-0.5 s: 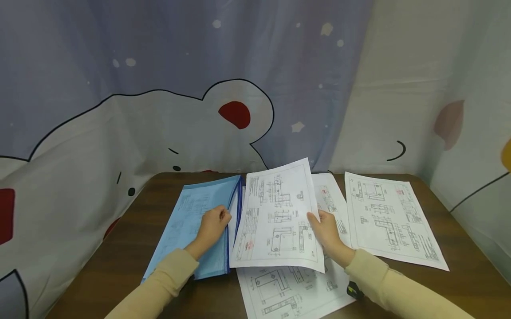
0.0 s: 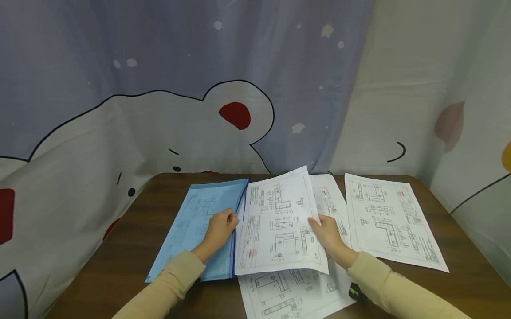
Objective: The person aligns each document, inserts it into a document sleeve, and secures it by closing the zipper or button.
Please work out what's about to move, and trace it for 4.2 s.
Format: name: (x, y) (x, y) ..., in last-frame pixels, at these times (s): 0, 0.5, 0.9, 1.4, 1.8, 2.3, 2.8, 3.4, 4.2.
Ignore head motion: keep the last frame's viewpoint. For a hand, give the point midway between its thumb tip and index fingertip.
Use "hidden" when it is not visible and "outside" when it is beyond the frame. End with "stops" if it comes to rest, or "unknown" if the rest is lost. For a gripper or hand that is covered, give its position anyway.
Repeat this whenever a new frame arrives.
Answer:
blue zippered document sleeve: (200, 229) (206, 229) (213, 229) (222, 228) (228, 228) (239, 227) (231, 225) (235, 224) (242, 223)
left hand: (232, 220) (235, 220) (239, 218) (248, 217) (253, 216) (263, 216) (256, 212) (260, 212) (263, 212)
right hand: (305, 216) (303, 216) (298, 216) (291, 215) (287, 215) (280, 217) (285, 224) (278, 225) (269, 229)

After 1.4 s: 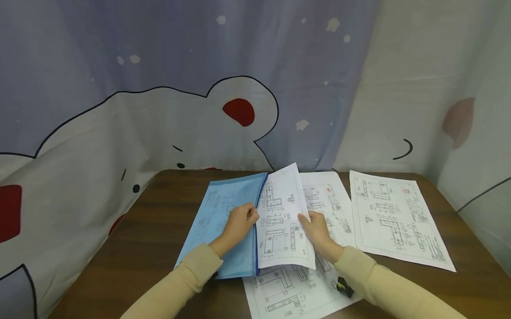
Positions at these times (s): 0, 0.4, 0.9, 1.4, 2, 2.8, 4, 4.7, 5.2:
blue zippered document sleeve: (224, 225) (231, 224) (241, 224) (234, 222) (238, 221) (244, 219) (192, 217) (182, 216) (181, 216)
left hand: (251, 214) (256, 213) (265, 213) (259, 209) (263, 210) (266, 209) (222, 208) (216, 218) (218, 217)
right hand: (294, 212) (290, 213) (283, 214) (288, 221) (281, 222) (272, 227) (267, 238) (286, 232) (309, 220)

